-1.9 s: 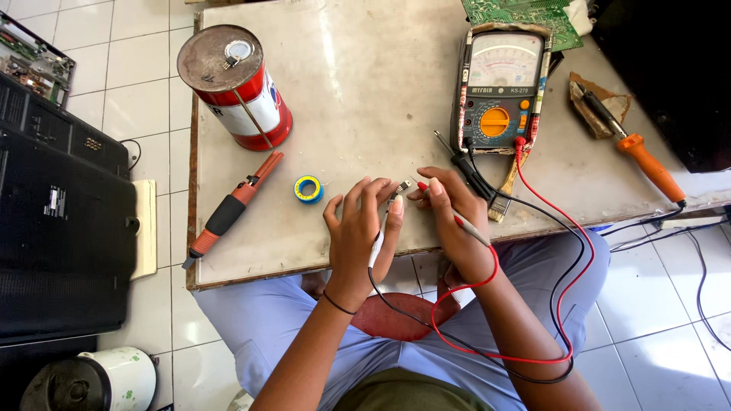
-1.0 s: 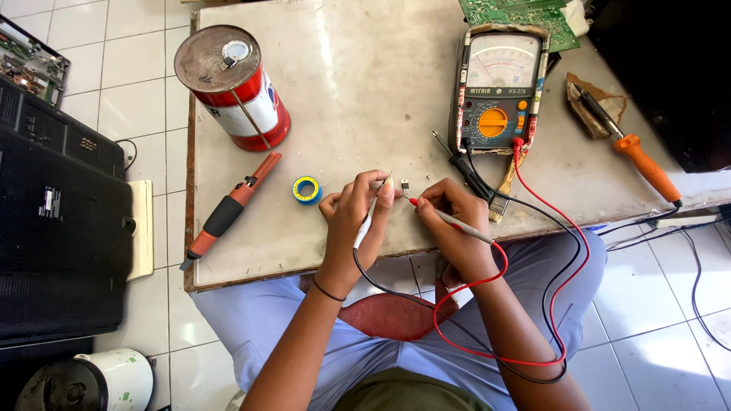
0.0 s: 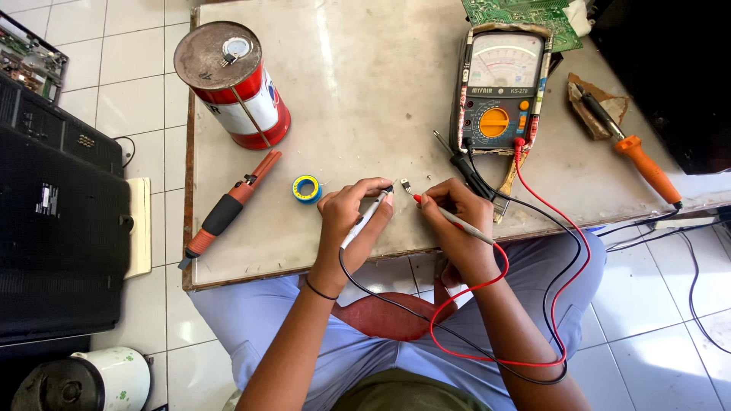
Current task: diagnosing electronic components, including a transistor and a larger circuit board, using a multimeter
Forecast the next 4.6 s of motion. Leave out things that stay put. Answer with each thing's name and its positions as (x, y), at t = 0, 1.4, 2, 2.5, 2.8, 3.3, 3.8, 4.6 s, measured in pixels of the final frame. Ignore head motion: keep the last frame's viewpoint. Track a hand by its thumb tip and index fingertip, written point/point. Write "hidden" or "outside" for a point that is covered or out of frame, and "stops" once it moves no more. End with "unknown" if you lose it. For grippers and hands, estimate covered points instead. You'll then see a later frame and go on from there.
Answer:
white test probe with black lead: (365, 218) (361, 192) (359, 192) (358, 192) (356, 190) (358, 191) (356, 195) (391, 241)
grey test probe with red tip and lead: (456, 219) (455, 221) (455, 221) (455, 221) (455, 221) (455, 220) (478, 218) (475, 218)
left hand: (389, 196)/(389, 183) (397, 191)/(402, 186) (396, 191)/(402, 185) (397, 191)/(401, 185) (394, 191)/(401, 182) (396, 193)/(402, 186) (397, 192)/(401, 183) (407, 212)/(409, 198)
right hand: (425, 195)/(424, 197) (424, 196)/(424, 198) (425, 197)/(424, 198) (424, 196)/(424, 198) (424, 197)/(424, 197) (424, 196)/(423, 197) (446, 190)/(444, 193) (445, 191)/(444, 193)

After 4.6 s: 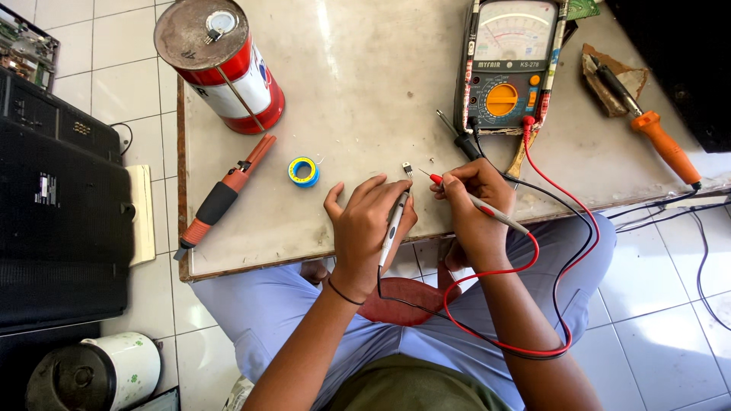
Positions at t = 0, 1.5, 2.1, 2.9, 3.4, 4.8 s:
grey test probe with red tip and lead: (480, 204) (468, 200) stops
right hand: (449, 176)/(447, 179) (434, 174)/(432, 176) stops

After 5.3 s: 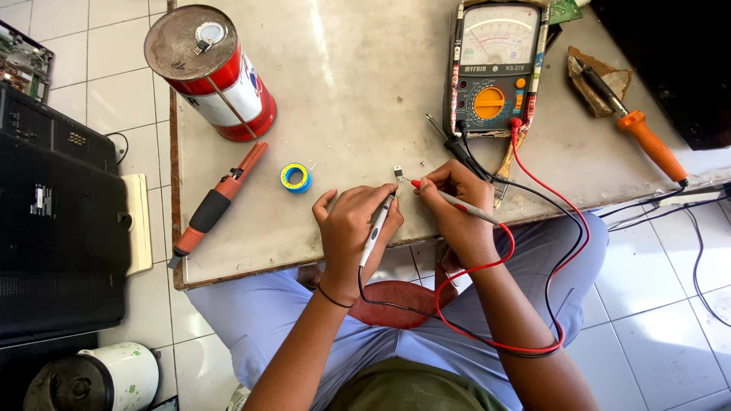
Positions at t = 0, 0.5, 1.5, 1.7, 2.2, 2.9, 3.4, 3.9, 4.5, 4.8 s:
white test probe with black lead: (377, 229) (379, 228) (375, 229) (373, 232) (349, 262) (279, 290) (298, 272) (320, 309) (328, 310) (310, 305)
grey test probe with red tip and lead: (456, 202) (456, 203) (459, 209) (481, 210) (502, 130) (481, 99) (534, 116) (485, 125) (505, 118) (509, 132)
right hand: (424, 178)/(423, 180) (425, 177)/(424, 179) (421, 182)/(422, 183) (456, 174)/(443, 172) (495, 99)/(500, 96) (511, 105)/(478, 105) (506, 111)/(504, 100) (484, 104)/(503, 112) (506, 97)/(492, 96) (493, 102)/(488, 104)

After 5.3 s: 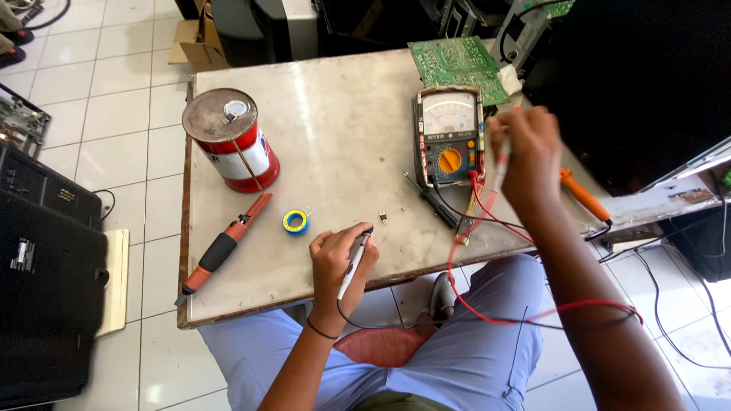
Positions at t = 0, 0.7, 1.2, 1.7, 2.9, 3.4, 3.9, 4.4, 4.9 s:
small black transistor: (383, 216) (380, 216) (309, 167) (218, 105) hidden hidden hidden hidden hidden
white test probe with black lead: (353, 266) (368, 279) (351, 346) stops
grey test probe with red tip and lead: (501, 163) (472, 258) (456, 264) (444, 265) (458, 327) (389, 357) (384, 350) stops
analog multimeter with orange dial: (450, 136) (450, 136) (450, 136) (450, 136) (423, 134) (352, 105) (340, 102) (339, 133) (357, 152)
left hand: (373, 239)/(373, 223) (386, 223)/(375, 208) (360, 196)/(361, 182) (211, 105)/(201, 91) (402, 131)/(394, 150) (326, 108)/(313, 139) (321, 93)/(310, 123) (321, 126)/(306, 148) (364, 166)/(345, 167)
right hand: (489, 132)/(495, 136) (442, 230)/(439, 229) (436, 235)/(432, 234) (428, 230)/(426, 235) (446, 331)/(439, 317) (370, 355)/(367, 349) (368, 361)/(370, 361) (454, 310)/(458, 311) (458, 174)/(455, 166)

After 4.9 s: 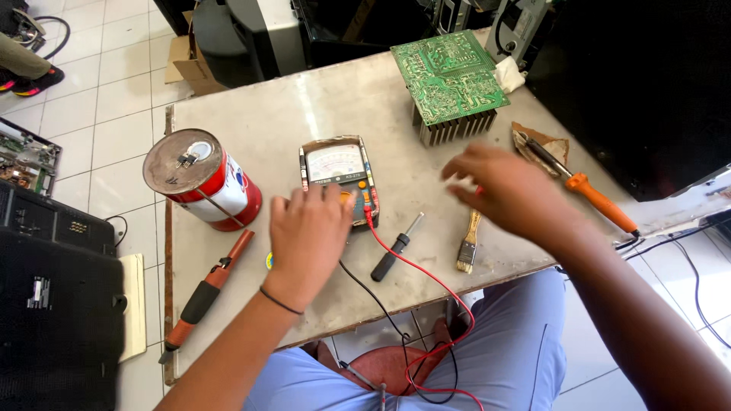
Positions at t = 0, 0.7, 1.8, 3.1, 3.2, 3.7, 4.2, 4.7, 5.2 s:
circuit board with heatsinks: (449, 76) (444, 72) (462, 55) (467, 331) (474, 327) (488, 347) (403, 317) (327, 275) (344, 220)
black-handled screwdriver: (395, 250) (395, 250) (395, 250) (395, 250) (395, 250) (395, 250) (395, 250) (395, 250) (413, 145)
left hand: (344, 199)/(326, 201) (343, 253)/(332, 236) (342, 246)/(318, 218) outside/(440, 408) outside/(372, 381) outside/(360, 334) (278, 345)/(266, 291) (257, 272)/(242, 245) (299, 199)/(277, 175)
right hand: (450, 203)/(447, 191) (427, 104)/(462, 67) (469, 96)/(477, 65) (485, 298)/(487, 247) (487, 308)/(496, 275) (464, 290)/(473, 260) (452, 294)/(466, 269) (462, 245)/(469, 248) (415, 156)/(422, 138)

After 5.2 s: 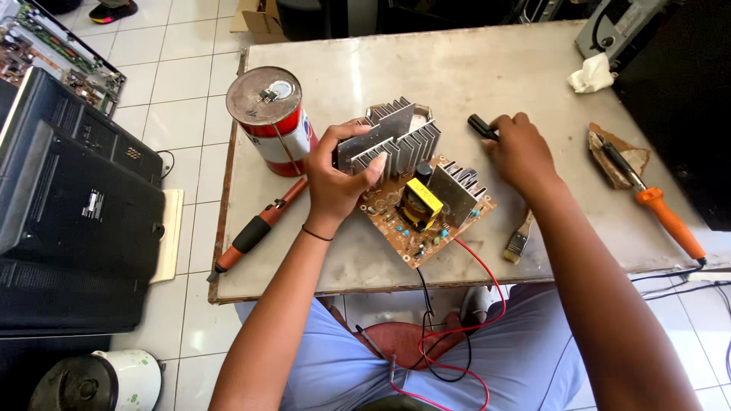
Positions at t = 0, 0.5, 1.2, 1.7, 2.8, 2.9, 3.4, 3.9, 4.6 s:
circuit board with heatsinks: (411, 188) (423, 204) (434, 288) (434, 272) (435, 263) (438, 262) (436, 258) (421, 261) (423, 262)
black-handled screwdriver: (488, 130) (612, 295) (415, 326) (415, 303) (437, 291) (444, 289) (443, 284) (423, 301) (414, 300)
left hand: (381, 156)/(363, 129) (393, 174)/(372, 150) (379, 265)/(362, 240) (380, 247)/(365, 227) (402, 225)/(383, 211) (408, 223)/(386, 211) (406, 214)/(389, 207) (391, 256)/(372, 232) (380, 245)/(376, 227)
right hand: (485, 143)/(496, 125) (608, 300)/(630, 279) (423, 345)/(422, 335) (416, 321)/(413, 304) (459, 298)/(486, 301) (471, 294)/(494, 311) (460, 305)/(480, 308) (426, 327)/(440, 321) (417, 320)/(436, 329)

